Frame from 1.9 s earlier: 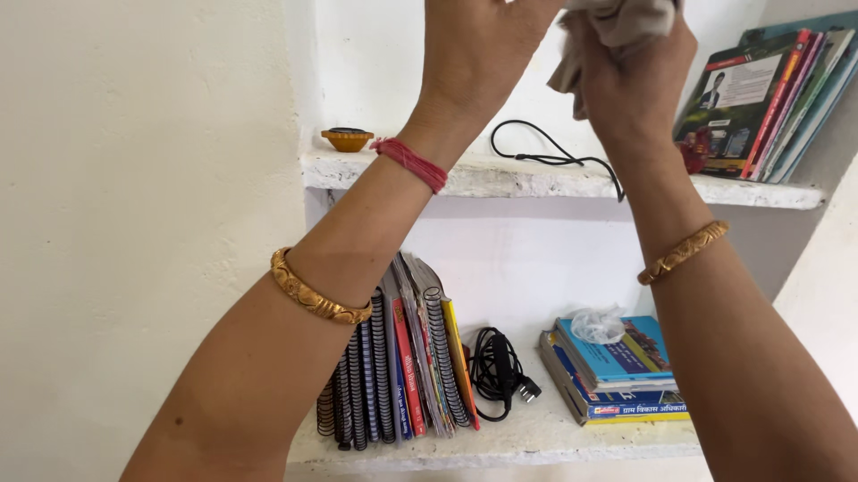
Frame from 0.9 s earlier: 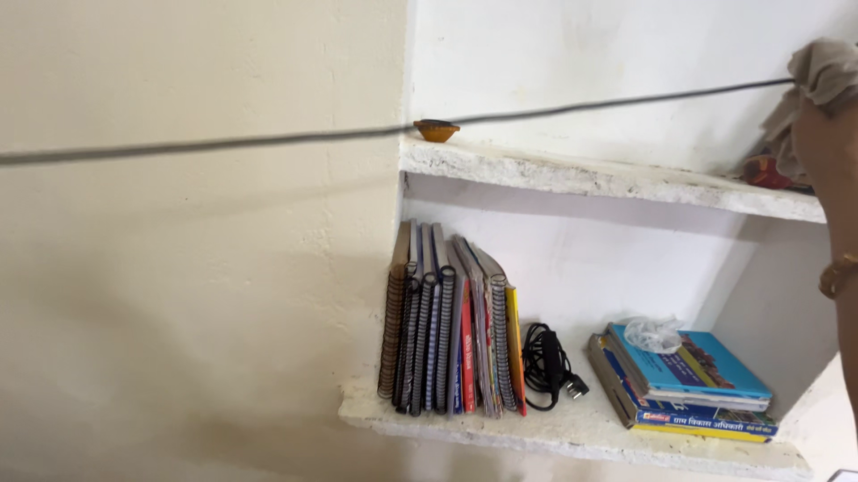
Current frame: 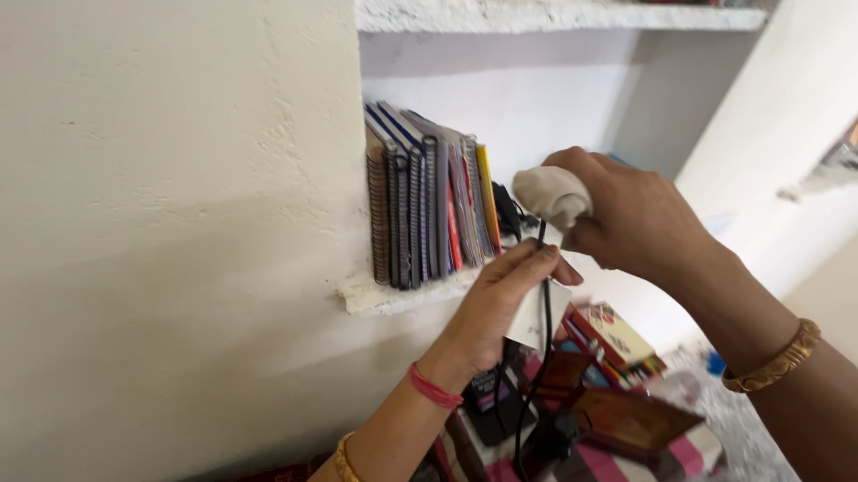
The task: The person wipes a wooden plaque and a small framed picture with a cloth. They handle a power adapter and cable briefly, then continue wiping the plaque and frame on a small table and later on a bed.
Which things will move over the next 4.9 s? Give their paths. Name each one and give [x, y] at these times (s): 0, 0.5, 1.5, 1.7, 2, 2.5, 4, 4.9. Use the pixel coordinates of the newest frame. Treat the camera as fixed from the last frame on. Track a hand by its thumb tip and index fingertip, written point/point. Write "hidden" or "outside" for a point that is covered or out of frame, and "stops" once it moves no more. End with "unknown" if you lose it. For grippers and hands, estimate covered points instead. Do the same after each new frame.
beige cleaning cloth: [552, 197] [759, 334] [568, 450] [583, 454] stops
white power adapter with black cable: [539, 313] [515, 350] [556, 459] [566, 463] [577, 471] outside [639, 325] [648, 272]
left hand: [547, 253]/[562, 281] [525, 297]/[532, 320] [572, 419]/[570, 429] [586, 423]/[581, 433] [599, 426]/[595, 428] outside/[607, 468] [606, 297]/[625, 303] [666, 260]/[643, 241]
right hand: [549, 230]/[549, 173] [728, 334]/[746, 312] [578, 440]/[569, 439] [592, 472]/[566, 447] outside outside unknown

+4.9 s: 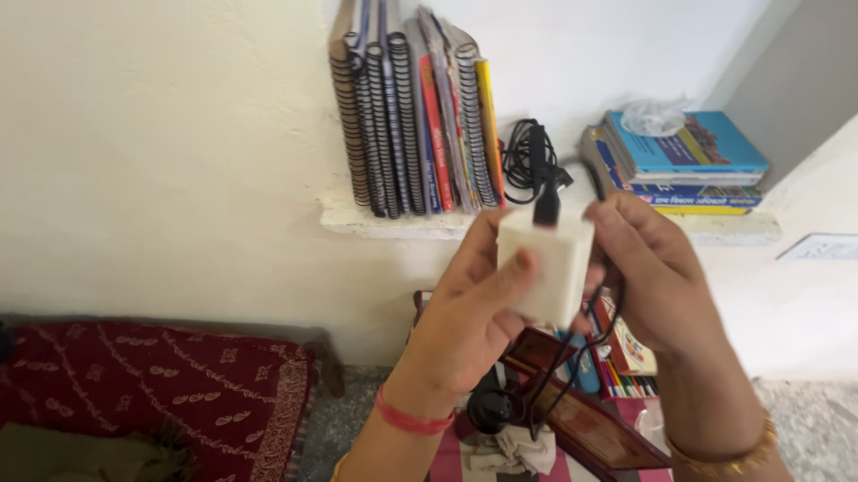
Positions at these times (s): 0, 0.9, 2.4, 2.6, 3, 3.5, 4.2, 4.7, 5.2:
white power adapter with black cable: [544, 265] [480, 200] outside outside outside [540, 412] [543, 435] [558, 481] outside
left hand: [518, 251]/[535, 224] [465, 206]/[465, 185] outside outside outside [549, 436]/[535, 411] [563, 443]/[534, 413] outside/[556, 451] outside/[567, 475]
right hand: [610, 218]/[594, 241] [491, 256]/[501, 248] outside outside [600, 456]/[583, 439] [556, 436]/[549, 421] outside/[561, 475] [589, 479]/[590, 465] [597, 446]/[593, 436]

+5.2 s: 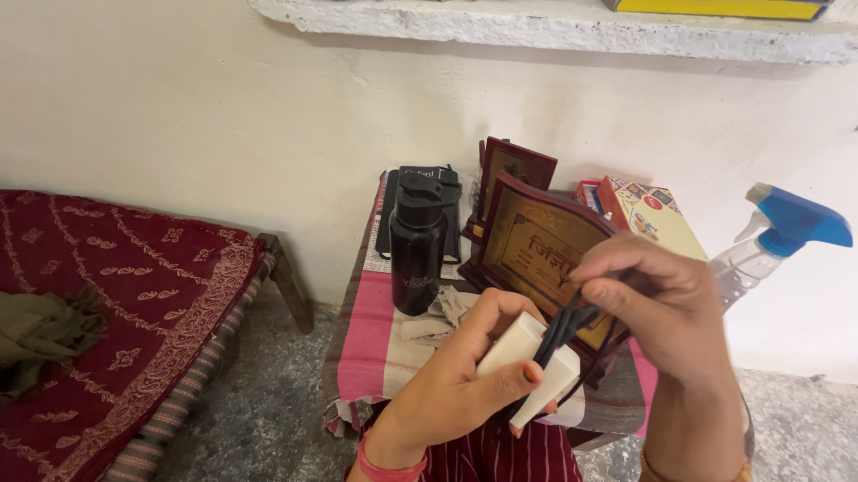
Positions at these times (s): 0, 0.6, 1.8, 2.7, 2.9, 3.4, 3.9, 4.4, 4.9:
white power adapter with black cable: [531, 367] [491, 284] [527, 366] [495, 309] [484, 304] [463, 287] [487, 309] [485, 310] [499, 311]
left hand: [531, 359]/[535, 322] [472, 265]/[474, 251] [520, 331]/[525, 332] [445, 289]/[477, 269] [442, 291]/[462, 267] [439, 275]/[439, 262] [471, 301]/[463, 279] [478, 307]/[462, 281] [504, 318]/[479, 280]
right hand: [591, 290]/[585, 274] [511, 343]/[503, 326] [572, 312]/[581, 292] [520, 338]/[506, 307] [512, 350]/[494, 319] [506, 398]/[491, 361] [547, 346]/[549, 317] [539, 336]/[535, 315] [533, 348]/[542, 320]

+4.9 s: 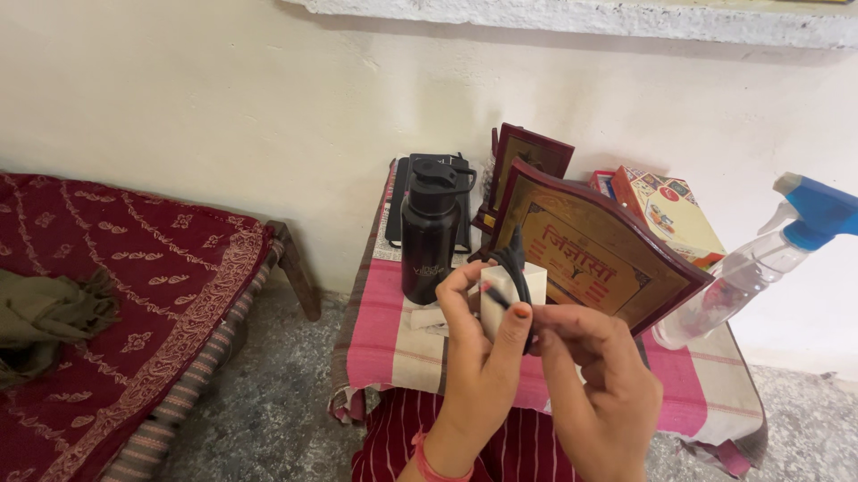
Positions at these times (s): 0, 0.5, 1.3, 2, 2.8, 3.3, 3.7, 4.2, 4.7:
white power adapter with black cable: [512, 300] [498, 299] [495, 287] [498, 286] [519, 302] [537, 313] [525, 330] [526, 334] [516, 342]
left hand: [518, 306]/[491, 268] [478, 287]/[478, 272] [453, 273]/[465, 258] [454, 276]/[465, 259] [483, 287]/[486, 273] [524, 295]/[516, 283] [517, 293]/[505, 287] [513, 294]/[504, 281] [496, 298]/[496, 285]
right hand: [546, 337]/[556, 310] [519, 356]/[550, 292] [517, 343]/[540, 319] [513, 344]/[534, 336] [564, 324]/[562, 282] [551, 325]/[553, 282] [540, 341]/[540, 297] [551, 340]/[540, 306] [541, 342]/[532, 309]

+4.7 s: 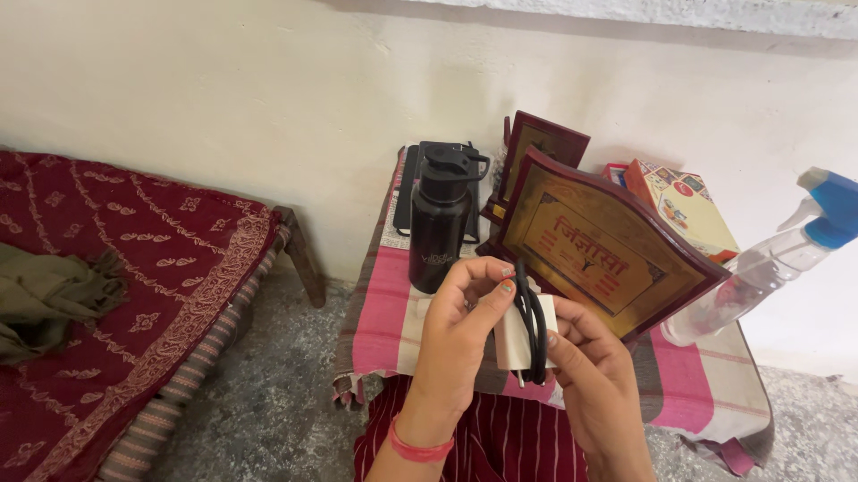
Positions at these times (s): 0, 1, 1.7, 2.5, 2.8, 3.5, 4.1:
beige cleaning cloth: [420, 309] [420, 309] [457, 299] [790, 192] [829, 164] outside [739, 110]
white power adapter with black cable: [526, 332] [392, 292] stops
large wooden plaque with gold plate: [601, 250] [601, 250] [601, 250] [590, 251] [574, 251] [539, 255] [565, 267]
left hand: [509, 286]/[509, 274] [401, 297]/[370, 277] [409, 303]/[362, 276] [554, 224]/[492, 177] [546, 211]/[515, 191] [516, 225]/[503, 222] [522, 236]/[502, 234]
right hand: [552, 333]/[543, 299] [492, 335]/[496, 310] [452, 323]/[460, 285] [721, 212]/[719, 170] [675, 207]/[682, 179] [665, 220]/[675, 188] [701, 205]/[705, 188]

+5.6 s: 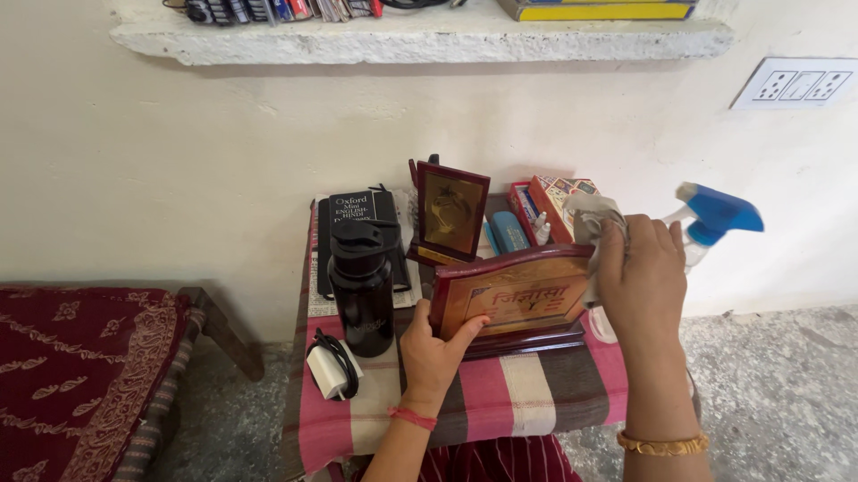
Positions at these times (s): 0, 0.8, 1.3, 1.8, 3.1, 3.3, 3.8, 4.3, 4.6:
beige cleaning cloth: [597, 234] [542, 236] [458, 251] [511, 231] [488, 250] [558, 240] [432, 275] [536, 232] [434, 270]
large wooden plaque with gold plate: [520, 301] [516, 302] [530, 298] [514, 304] [518, 300] [518, 304] [552, 296] [521, 300] [547, 296]
right hand: [611, 225]/[619, 233] [551, 232]/[559, 236] [480, 253]/[484, 245] [524, 235]/[531, 238] [514, 248]/[512, 233] [572, 230]/[566, 229] [465, 276]/[455, 250] [553, 239]/[551, 228] [471, 272]/[459, 245]

